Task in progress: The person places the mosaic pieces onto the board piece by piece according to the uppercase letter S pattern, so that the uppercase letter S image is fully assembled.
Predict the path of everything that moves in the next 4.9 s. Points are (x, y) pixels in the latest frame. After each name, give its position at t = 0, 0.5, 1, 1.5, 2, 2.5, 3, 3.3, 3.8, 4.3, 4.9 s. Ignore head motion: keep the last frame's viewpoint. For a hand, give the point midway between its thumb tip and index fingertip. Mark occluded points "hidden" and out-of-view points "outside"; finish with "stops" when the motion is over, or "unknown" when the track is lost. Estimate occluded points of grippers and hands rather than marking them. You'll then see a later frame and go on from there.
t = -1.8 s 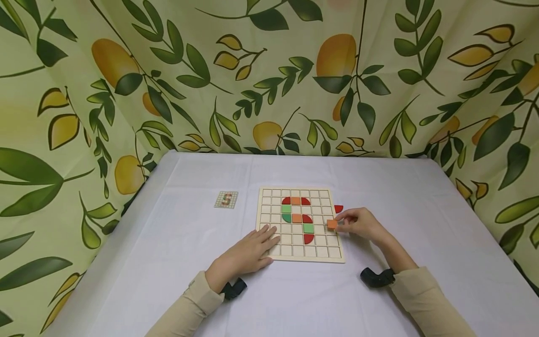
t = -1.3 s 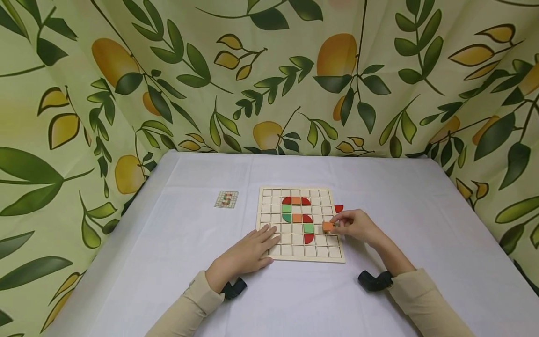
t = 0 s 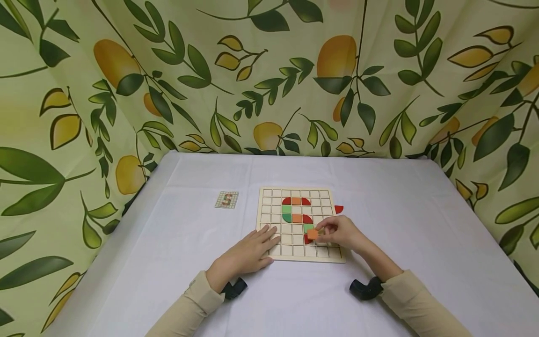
orange square tile: (312, 234) (306, 236) (302, 238) (299, 239) stops
right hand: (319, 239) (313, 241) (309, 242) (306, 243) (304, 242) (304, 243) (305, 243) (304, 242) (308, 240) (316, 235) (329, 225)

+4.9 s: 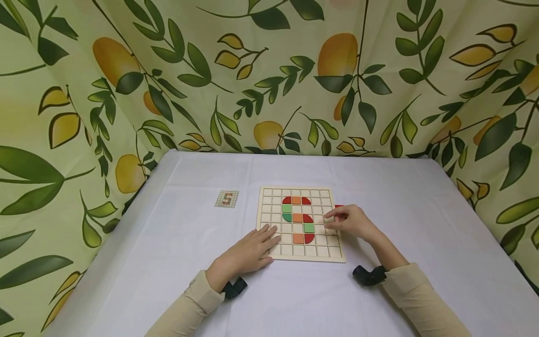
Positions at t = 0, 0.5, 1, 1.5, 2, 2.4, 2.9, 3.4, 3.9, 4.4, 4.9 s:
red quarter-circle tile: (339, 206) (339, 206) (339, 206) (339, 208) (339, 208) (340, 210) (342, 212) (342, 211) (340, 212) (337, 213) (331, 216)
right hand: (329, 225) (338, 219) (342, 213) (345, 210) (343, 210) (345, 212) (347, 214) (348, 214) (347, 215) (344, 216) (337, 220)

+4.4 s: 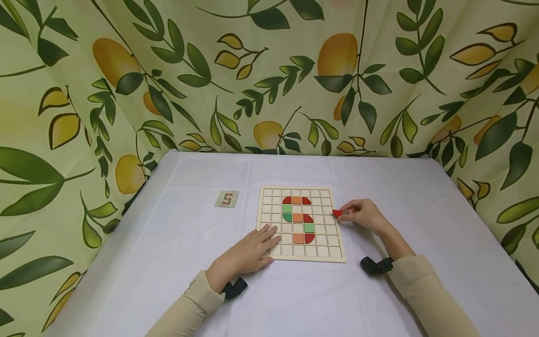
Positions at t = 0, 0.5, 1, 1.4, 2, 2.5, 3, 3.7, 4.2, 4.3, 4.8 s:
red quarter-circle tile: (337, 213) (331, 216) (325, 220) (320, 222) (316, 223) (310, 226) (304, 228) (297, 232) (292, 232) stops
right hand: (344, 216) (337, 220) (332, 224) (326, 226) (321, 228) (316, 230) (310, 233) (303, 236) (298, 238) (297, 238) (293, 240)

